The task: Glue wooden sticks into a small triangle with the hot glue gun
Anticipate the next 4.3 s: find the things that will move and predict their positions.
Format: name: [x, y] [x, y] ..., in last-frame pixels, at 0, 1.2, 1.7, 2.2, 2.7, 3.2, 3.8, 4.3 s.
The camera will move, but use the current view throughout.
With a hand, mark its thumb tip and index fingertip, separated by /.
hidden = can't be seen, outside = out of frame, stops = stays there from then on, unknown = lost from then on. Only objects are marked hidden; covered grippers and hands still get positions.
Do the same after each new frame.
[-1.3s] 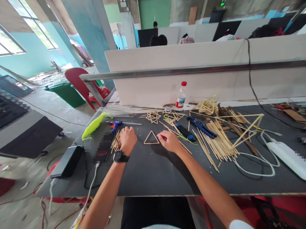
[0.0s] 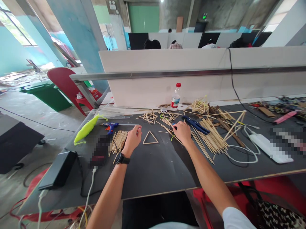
short thin wooden stick: [163, 132] [163, 132] [163, 132] [163, 135] [159, 133] [155, 134] [155, 130] [156, 130]
left hand: [140, 129]/[142, 128] [143, 129]/[144, 128] [140, 133]/[141, 135] [140, 134]/[142, 134] [150, 133]/[150, 129] [151, 134]/[152, 134] [150, 133]/[152, 131] [151, 134]/[155, 132]
right hand: [174, 127]/[173, 128] [170, 127]/[170, 130] [165, 129]/[165, 130] [163, 134]/[165, 136] [161, 132]/[160, 134] [158, 135]/[158, 136] [161, 130]/[162, 132] [161, 129]/[162, 131]

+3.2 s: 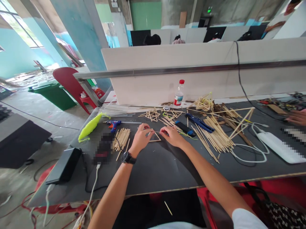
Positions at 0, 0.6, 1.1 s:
right hand: [161, 132]/[161, 134] [164, 128]/[164, 130] [164, 127]/[165, 129]

